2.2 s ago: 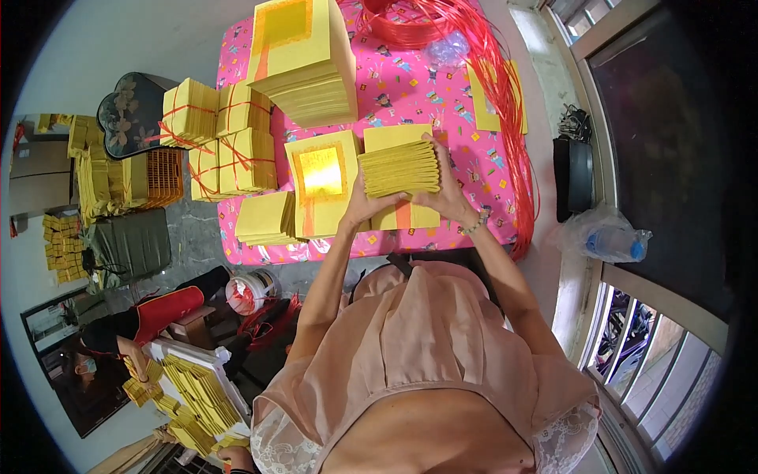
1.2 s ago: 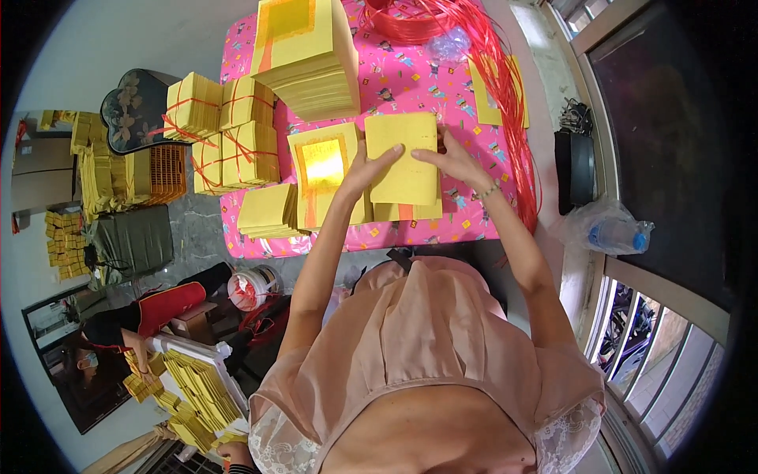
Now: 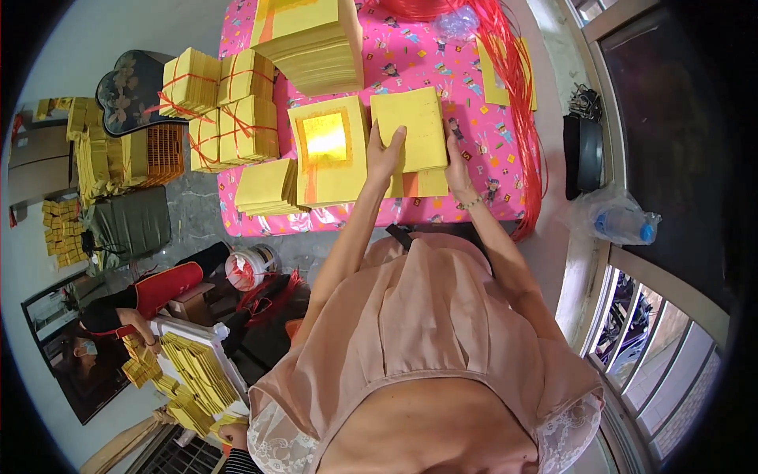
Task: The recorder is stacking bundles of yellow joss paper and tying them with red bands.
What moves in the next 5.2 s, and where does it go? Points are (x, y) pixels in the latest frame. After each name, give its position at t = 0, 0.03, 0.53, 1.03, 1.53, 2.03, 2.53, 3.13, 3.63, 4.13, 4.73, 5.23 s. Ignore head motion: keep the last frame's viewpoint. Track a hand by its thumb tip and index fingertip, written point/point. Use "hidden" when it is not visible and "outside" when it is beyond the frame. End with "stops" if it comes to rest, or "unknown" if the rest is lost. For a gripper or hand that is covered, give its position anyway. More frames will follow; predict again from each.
stack of folded yellow joss paper: (410, 129) (409, 130) (408, 128) (399, 131) (410, 167) stops
stack of folded yellow joss paper: (267, 187) (267, 187) (267, 187) (267, 187) (267, 187) (267, 187) (276, 189) (246, 199) (321, 120) (374, 107) stops
left hand: (403, 128)/(389, 117) (403, 128)/(388, 116) (402, 125)/(383, 113) (415, 126)/(386, 111) (396, 122)/(374, 114) (256, 195)/(249, 223) (278, 190)/(282, 195) (242, 208)/(252, 200) (287, 138)/(316, 114) (341, 118)/(371, 107) stops
right hand: (454, 134)/(442, 120) (454, 135)/(442, 119) (451, 136)/(436, 122) (416, 122)/(420, 90) (415, 131)/(416, 101) (418, 130)/(418, 100) unknown

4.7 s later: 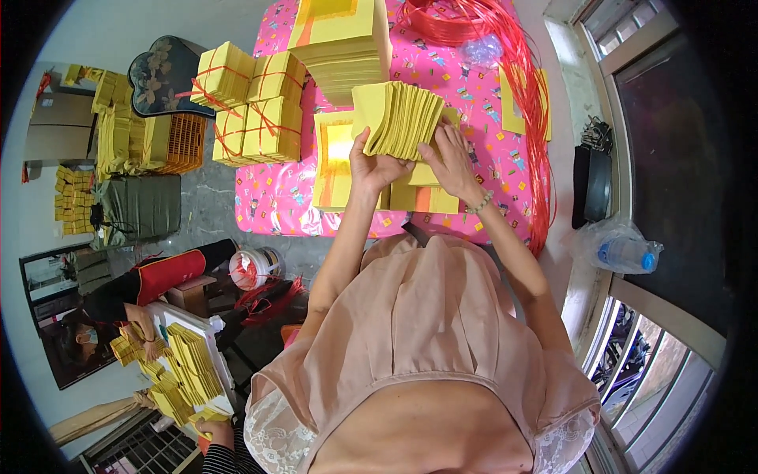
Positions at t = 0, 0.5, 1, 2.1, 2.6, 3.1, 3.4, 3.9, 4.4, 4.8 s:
stack of folded yellow joss paper: (398, 120) (399, 119) (399, 119) (406, 119) (417, 125) (420, 129) (425, 133) stops
left hand: (365, 127)/(392, 121) (367, 126)/(393, 119) (369, 127)/(393, 120) (381, 120)/(399, 116) (401, 124)/(412, 120) (407, 130)/(417, 128) (415, 133)/(417, 123) (421, 142)/(398, 115) (420, 142)/(397, 117) (418, 143)/(400, 133)
right hand: (419, 147)/(429, 124) (416, 147)/(426, 120) (407, 152)/(424, 120) (471, 118)/(445, 121) (475, 126)/(451, 135) (462, 134)/(457, 136) (462, 130)/(469, 115) (431, 168)/(447, 126) (430, 169)/(446, 128) (481, 112)/(483, 92)

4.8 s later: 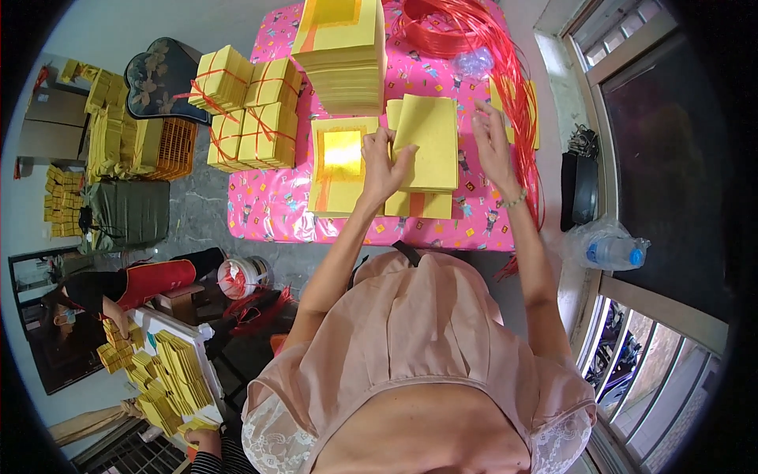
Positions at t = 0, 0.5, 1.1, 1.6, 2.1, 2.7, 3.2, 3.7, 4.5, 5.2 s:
stack of folded yellow joss paper: (424, 172) (424, 172) (424, 172) (424, 172) (424, 172) (434, 138) (431, 140) (424, 144) stops
thin stack of folded yellow joss paper: hidden hidden (394, 144) (336, 167) stops
left hand: (414, 150)/(396, 140) (414, 151)/(399, 140) (411, 145)/(395, 135) (319, 169)/(311, 168) (403, 135)/(371, 104) (384, 135)/(393, 138) (388, 137)/(384, 130) (399, 144)/(401, 120) (413, 149)/(413, 127) (404, 118)/(408, 130)
right hand: (474, 121)/(477, 102) (423, 77)/(423, 99) (416, 81)/(433, 98) (419, 114)/(423, 119) (421, 125)/(420, 115) (433, 147)/(447, 137) (433, 145)/(438, 131) (509, 137)/(513, 136) (417, 147)/(418, 142) (442, 136)/(444, 140)

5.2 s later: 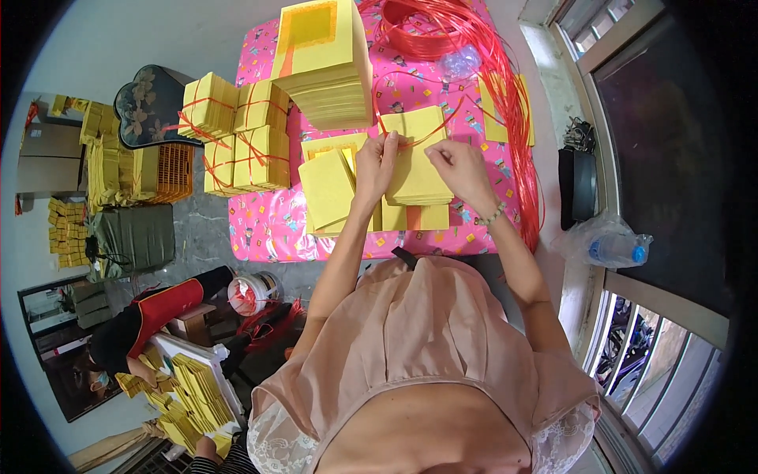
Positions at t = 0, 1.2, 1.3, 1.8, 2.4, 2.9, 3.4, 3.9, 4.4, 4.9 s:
stack of folded yellow joss paper: (415, 160) (415, 160) (415, 160) (413, 158) (405, 160) (403, 170) (401, 162) (426, 157) (412, 166) (422, 181)
red plastic band: (411, 145) (416, 152) (417, 151) (411, 152) (400, 156) (398, 169) (393, 184) (357, 119) (406, 109) (406, 142)
left hand: (393, 133)/(399, 143) (385, 148)/(395, 144) (372, 144)/(384, 139) (365, 156)/(376, 154) (375, 159)/(384, 159) (374, 165)/(384, 163) (362, 145)/(372, 134) (358, 133)/(366, 117) (390, 184)/(398, 168) (402, 164)/(407, 166)
right hand: (433, 148)/(436, 152) (455, 152)/(450, 157) (455, 153)/(448, 158) (443, 155)/(443, 161) (439, 159)/(439, 165) (439, 163)/(434, 166) (449, 134)/(442, 137) (439, 95)/(436, 99) (421, 125)/(422, 126) (429, 142)/(424, 138)

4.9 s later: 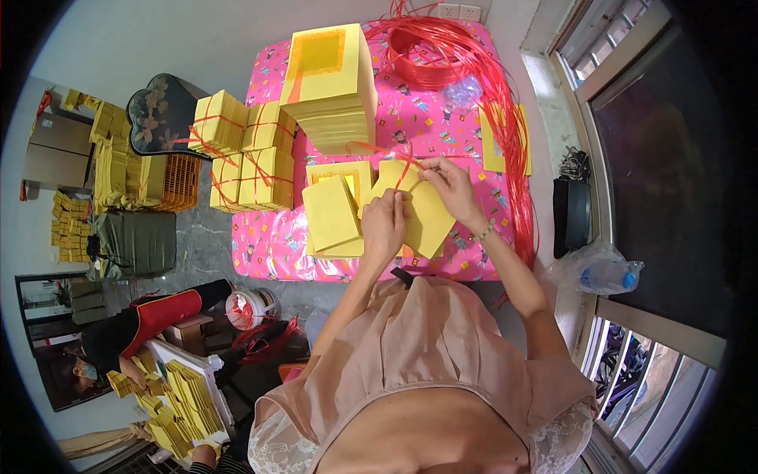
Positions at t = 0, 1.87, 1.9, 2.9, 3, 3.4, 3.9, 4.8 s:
stack of folded yellow joss paper: (417, 211) (413, 212) (414, 212) (401, 210) (399, 210) (397, 215) (409, 192) (421, 222)
red plastic band: (405, 172) (417, 193) (418, 193) (393, 204) (391, 204) (380, 219) (399, 186) (375, 219)
left hand: (400, 193)/(405, 195) (401, 210)/(401, 208) (400, 209)/(400, 207) (354, 166)/(359, 169) (364, 170)/(367, 175) (355, 175)/(363, 179) (346, 181)/(359, 172) (372, 217)/(366, 204)
right hand: (426, 172)/(422, 168) (434, 170)/(441, 176) (436, 171)/(443, 178) (433, 229)/(435, 233) (433, 229)/(437, 232) (442, 222)/(443, 223) (465, 180)/(464, 180) (386, 227)/(387, 223)

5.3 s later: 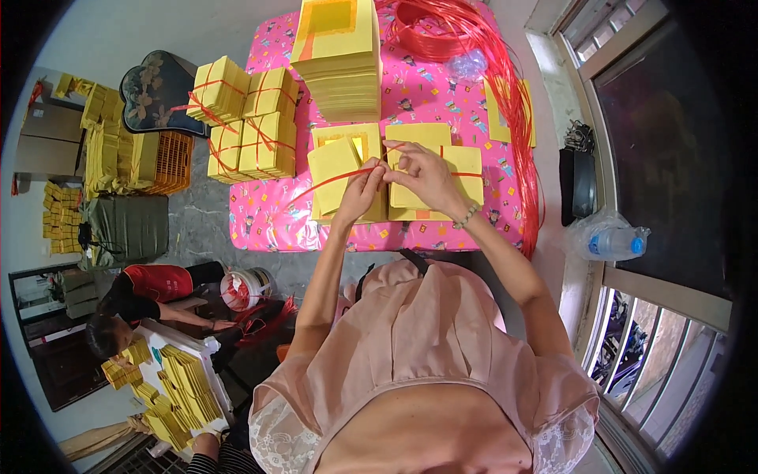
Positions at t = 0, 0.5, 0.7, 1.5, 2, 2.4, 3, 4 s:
red plastic band: (383, 169) (384, 174) (389, 173) (394, 173) (404, 175) (387, 165) (417, 171) (397, 168)
left hand: (381, 167)/(386, 178) (376, 172)/(382, 166) (380, 171)/(379, 162) (371, 178)/(377, 172) (367, 176)/(377, 175) (380, 161)/(383, 159) (389, 168)/(392, 170) (388, 168)/(395, 169)
right hand: (391, 173)/(399, 169) (394, 175)/(389, 175) (403, 161)/(393, 157) (413, 167)/(419, 163) (437, 168)/(441, 165) (398, 167)/(408, 161) (449, 172)/(461, 152) (413, 175)/(415, 168)

